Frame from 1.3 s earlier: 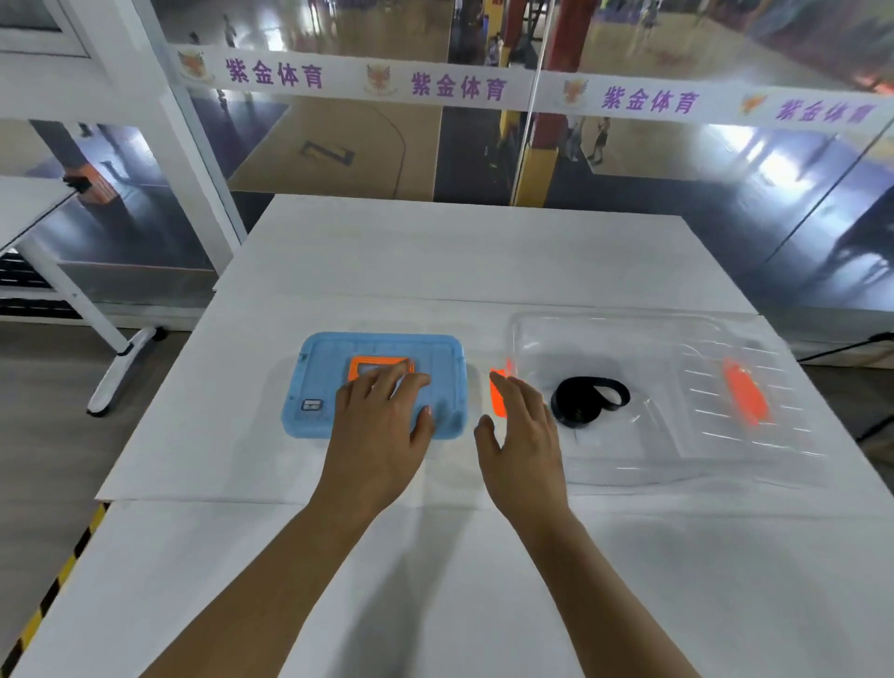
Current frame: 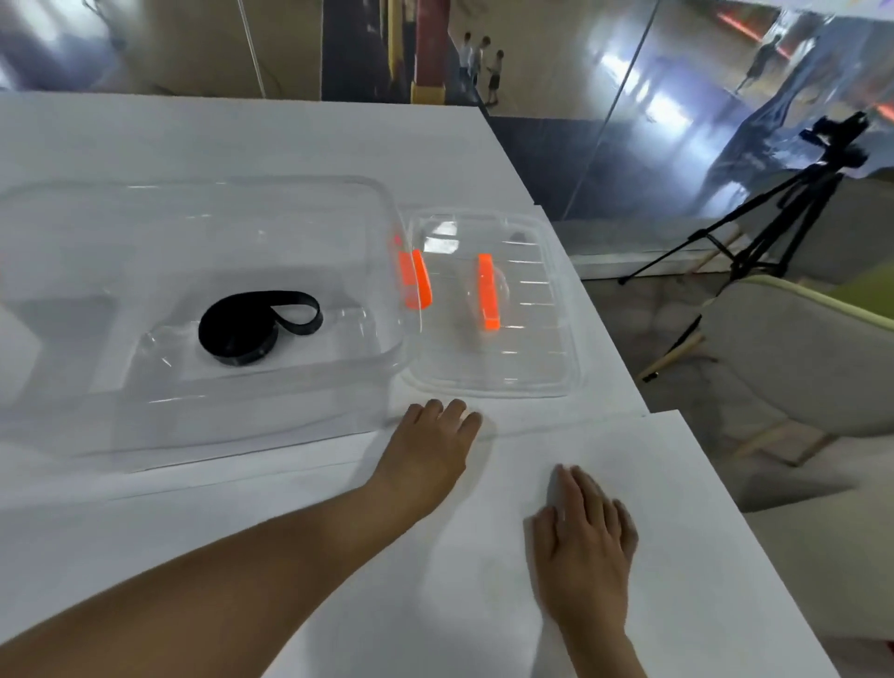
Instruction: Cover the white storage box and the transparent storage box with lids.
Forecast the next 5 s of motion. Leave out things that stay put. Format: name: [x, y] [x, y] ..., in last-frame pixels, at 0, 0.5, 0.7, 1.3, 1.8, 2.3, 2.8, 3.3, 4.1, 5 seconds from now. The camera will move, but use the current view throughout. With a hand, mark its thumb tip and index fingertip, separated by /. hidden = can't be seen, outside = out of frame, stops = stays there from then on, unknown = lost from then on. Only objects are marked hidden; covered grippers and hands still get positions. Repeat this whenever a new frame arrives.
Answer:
transparent lid with orange handle: [489, 301] [489, 304] [491, 323] [603, 370] [526, 460] [365, 375] [260, 263] [249, 289] stops
left hand: [424, 469]/[451, 435] [436, 413]/[461, 384] [426, 453]/[462, 426] [538, 518]/[523, 502] outside outside outside outside outside outside
right hand: [552, 511]/[563, 475] [553, 508]/[563, 473] [553, 507]/[564, 473] [595, 565]/[611, 528] [605, 572]/[593, 553] [538, 471]/[534, 466] [430, 250]/[450, 252] [391, 270]/[406, 272] [391, 283]/[415, 273] [386, 272]/[408, 265]

